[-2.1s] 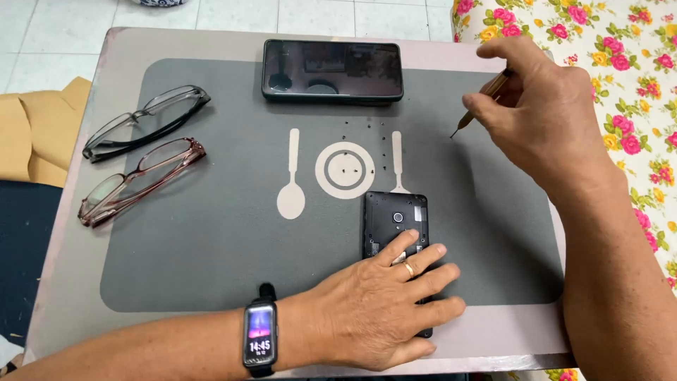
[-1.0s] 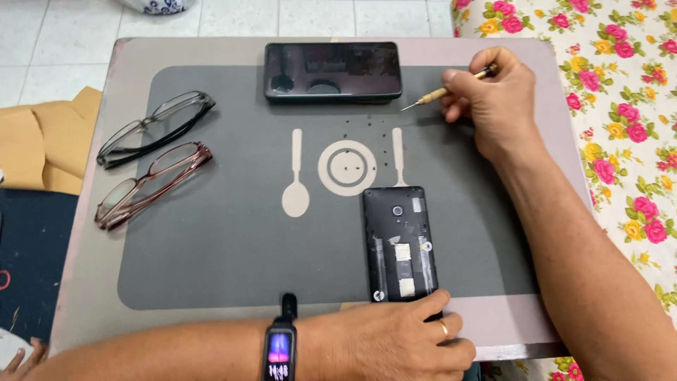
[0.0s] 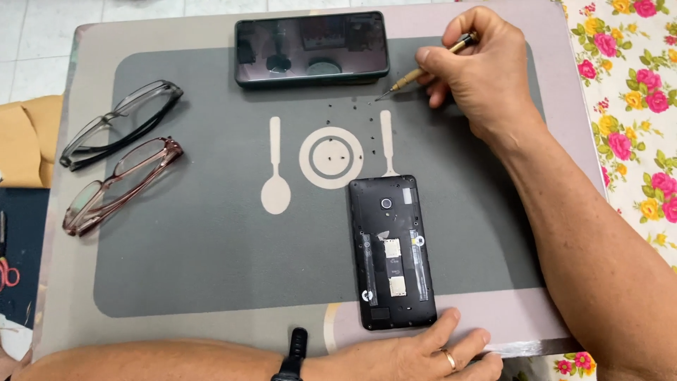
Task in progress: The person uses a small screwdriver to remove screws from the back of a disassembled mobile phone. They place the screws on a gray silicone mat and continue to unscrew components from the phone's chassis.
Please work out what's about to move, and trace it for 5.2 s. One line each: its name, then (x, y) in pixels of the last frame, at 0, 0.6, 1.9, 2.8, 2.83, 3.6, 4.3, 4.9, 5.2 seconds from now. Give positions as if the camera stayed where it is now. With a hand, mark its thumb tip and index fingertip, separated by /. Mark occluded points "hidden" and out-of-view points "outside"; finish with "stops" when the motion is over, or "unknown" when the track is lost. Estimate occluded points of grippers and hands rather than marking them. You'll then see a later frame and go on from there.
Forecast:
small brass precision screwdriver: (426, 68) (422, 71) (474, 143) (472, 145) (472, 145) (472, 147) (469, 155) (440, 146) (444, 153)
left hand: (458, 363)/(491, 353) (458, 371)/(495, 358) (375, 233)/(358, 245) (371, 236)/(340, 249) (370, 236)/(339, 249) (372, 238)/(342, 249) (372, 236)/(342, 249) (374, 236)/(348, 242) (375, 238)/(369, 207)
right hand: (419, 52)/(449, 43) (412, 62)/(441, 49) (475, 137)/(497, 116) (468, 142)/(493, 121) (468, 142)/(492, 121) (468, 143)/(492, 121) (454, 156)/(471, 139) (415, 148)/(417, 124) (418, 150)/(423, 130)

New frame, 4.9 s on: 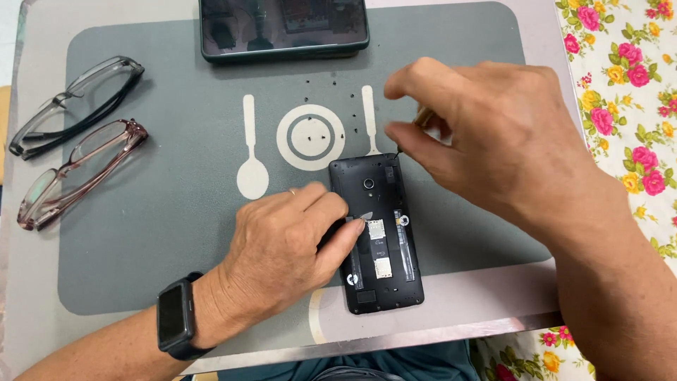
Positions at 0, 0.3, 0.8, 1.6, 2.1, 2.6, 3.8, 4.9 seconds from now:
small brass precision screwdriver: (423, 119) (427, 126) (425, 125) (426, 125) (420, 134) hidden (411, 144) (424, 136)
left hand: (358, 217)/(331, 224) (358, 219)/(351, 186) stops
right hand: (396, 122)/(398, 95) (400, 124)/(405, 101) (400, 135)/(392, 88) (401, 120)/(397, 97) (401, 116)/(391, 87) (424, 141)/(380, 118) (433, 149)/(365, 120) (394, 124)/(387, 108)

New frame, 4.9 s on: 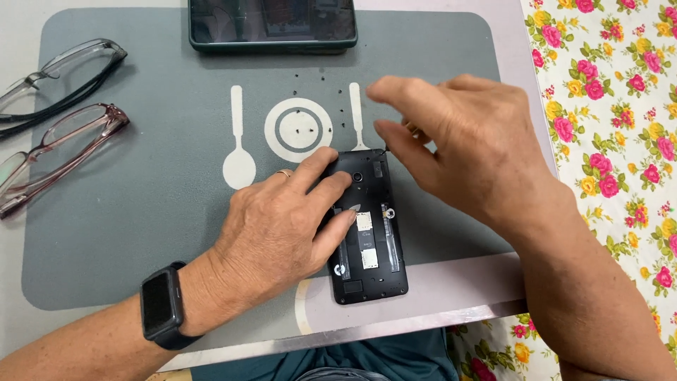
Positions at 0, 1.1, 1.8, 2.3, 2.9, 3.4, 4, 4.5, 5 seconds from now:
small brass precision screwdriver: (410, 127) (408, 128) (404, 137) (418, 130) (420, 136) (415, 137) (415, 120) (397, 120) (409, 129)
left hand: (350, 210)/(343, 177) (349, 211)/(341, 180) (357, 229)/(347, 170) (358, 234)/(346, 179) (356, 233)/(345, 180) (356, 235)/(345, 178) (406, 356)/(406, 337) (600, 356)/outside (423, 359)/outside
right hand: (382, 116)/(377, 99) (408, 123)/(375, 99) (386, 99)/(387, 111) (413, 121)/(378, 103) (387, 118)/(383, 99) (411, 137)/(374, 105) (390, 107)/(383, 69) (398, 123)/(381, 77) (419, 133)/(368, 98)

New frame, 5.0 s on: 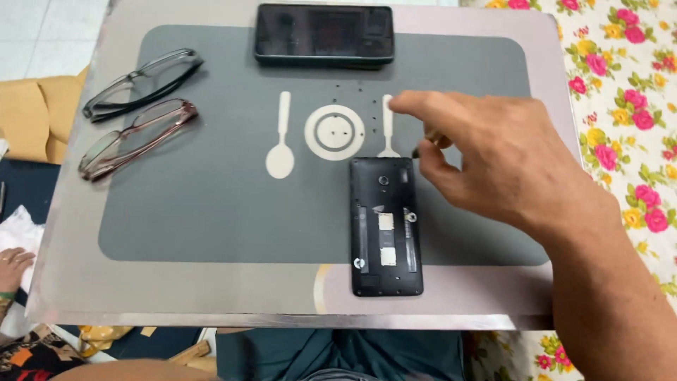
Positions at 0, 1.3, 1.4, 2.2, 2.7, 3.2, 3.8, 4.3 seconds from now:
left hand: (424, 333)/outside (393, 261)/(382, 222) (392, 261)/(384, 222) (392, 259)/(384, 223) (400, 277)/(395, 219) (397, 270)/(390, 226) stops
right hand: (442, 141)/(397, 107) (416, 131)/(416, 108) (443, 141)/(401, 105) (446, 132)/(401, 111) (426, 137)/(399, 117) (409, 137)/(404, 109) (439, 133)/(402, 120) (424, 117)/(419, 129)

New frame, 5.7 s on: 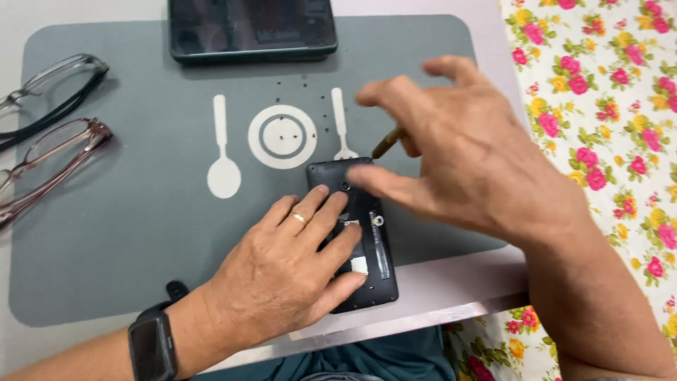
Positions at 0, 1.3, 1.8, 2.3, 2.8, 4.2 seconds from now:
right hand: (352, 180)/(362, 103) (407, 126)/(362, 109) (396, 145)/(357, 116) (378, 147)/(341, 125) (364, 140)/(353, 100) (386, 141)/(344, 103)

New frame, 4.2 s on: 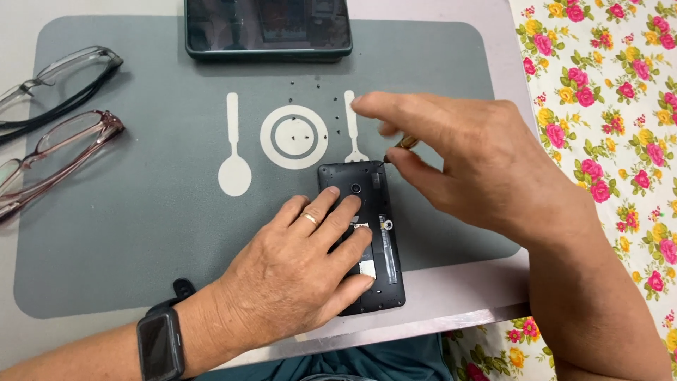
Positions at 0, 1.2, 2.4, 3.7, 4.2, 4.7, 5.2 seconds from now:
small brass precision screwdriver: (408, 141) (413, 140) (404, 145) (415, 141) (400, 155) (406, 147) (412, 138)
right hand: (400, 146)/(362, 107) (393, 145)/(373, 113) (386, 128)/(384, 120) (415, 130)/(379, 116) (394, 128)/(382, 124) (396, 129)/(374, 115) (409, 128)/(374, 113)

